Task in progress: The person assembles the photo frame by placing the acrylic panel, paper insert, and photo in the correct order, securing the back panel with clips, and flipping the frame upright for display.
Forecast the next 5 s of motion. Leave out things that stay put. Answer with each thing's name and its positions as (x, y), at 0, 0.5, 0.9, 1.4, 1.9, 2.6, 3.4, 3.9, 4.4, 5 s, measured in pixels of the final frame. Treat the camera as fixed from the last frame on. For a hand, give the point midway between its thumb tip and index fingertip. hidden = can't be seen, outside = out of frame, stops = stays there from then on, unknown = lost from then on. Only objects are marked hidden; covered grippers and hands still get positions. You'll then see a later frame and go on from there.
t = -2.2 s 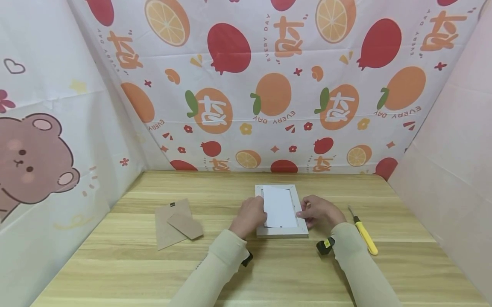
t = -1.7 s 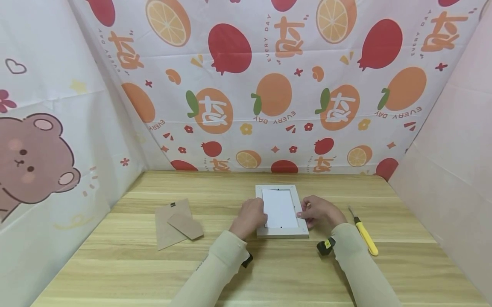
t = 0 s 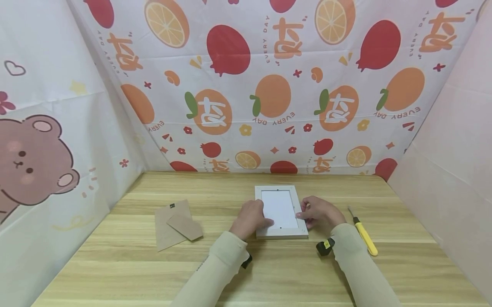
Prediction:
left hand: (255, 221) (256, 222) (260, 218) (262, 221) (262, 221) (261, 221) (263, 222) (264, 221) (246, 212) (202, 206)

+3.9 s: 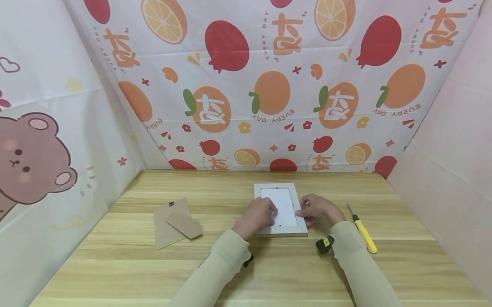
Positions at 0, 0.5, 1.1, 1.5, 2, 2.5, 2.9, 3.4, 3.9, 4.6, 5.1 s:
brown back panel with stand: (173, 223) (173, 223) (173, 223) (173, 223) (173, 223) (177, 224) (176, 225) (176, 227) (178, 227) (177, 236) (178, 237)
left hand: (263, 220) (245, 210) (201, 205) (176, 206) (162, 210) (168, 215) (171, 218) (171, 221) (172, 220) (169, 225) (169, 228)

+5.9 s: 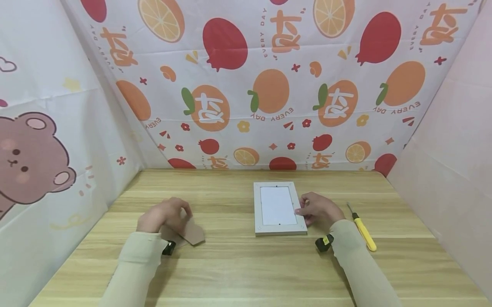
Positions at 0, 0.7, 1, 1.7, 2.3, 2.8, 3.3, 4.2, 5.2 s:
brown back panel with stand: (176, 229) (179, 230) (180, 230) (183, 230) (183, 230) (187, 230) (188, 230) (201, 228) (226, 217)
left hand: (172, 226) (167, 229) (170, 229) (175, 229) (176, 228) (179, 226) (178, 225) (194, 221) (218, 211)

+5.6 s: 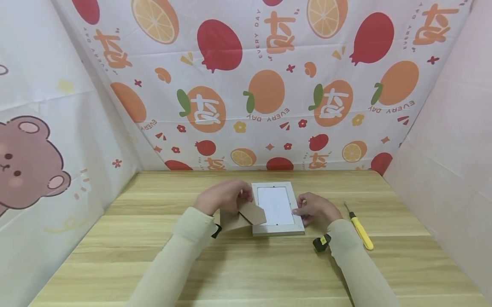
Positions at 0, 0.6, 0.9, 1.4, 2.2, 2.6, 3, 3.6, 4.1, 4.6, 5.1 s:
brown back panel with stand: (238, 213) (252, 211) (260, 210) (270, 209) (276, 209) stops
left hand: (229, 208) (242, 204) (249, 204) (258, 204) (263, 204) (264, 204) (265, 205) (266, 206) (266, 207) (266, 206) (260, 196)

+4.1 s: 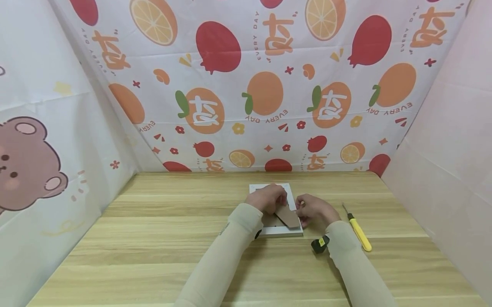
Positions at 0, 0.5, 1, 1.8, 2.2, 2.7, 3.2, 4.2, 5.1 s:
left hand: (264, 208) (265, 208) (258, 197) (243, 210) (243, 214) stops
right hand: (283, 213) (283, 214) (284, 214) (283, 214) (283, 214) (284, 214) (283, 214) (283, 214) (307, 204)

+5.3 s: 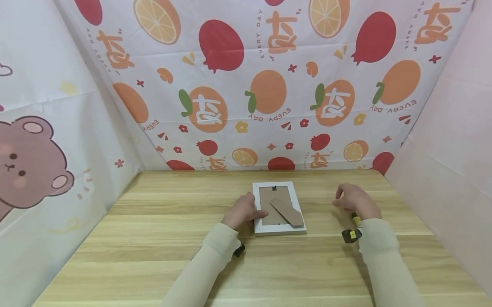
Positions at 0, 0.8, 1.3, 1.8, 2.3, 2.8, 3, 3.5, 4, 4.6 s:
yellow-handled tool: (357, 222) (357, 222) (359, 221) (350, 212) (335, 198) (323, 197) stops
right hand: (324, 203) (339, 212) (336, 212) (318, 207) (299, 201) (289, 202) (287, 203) stops

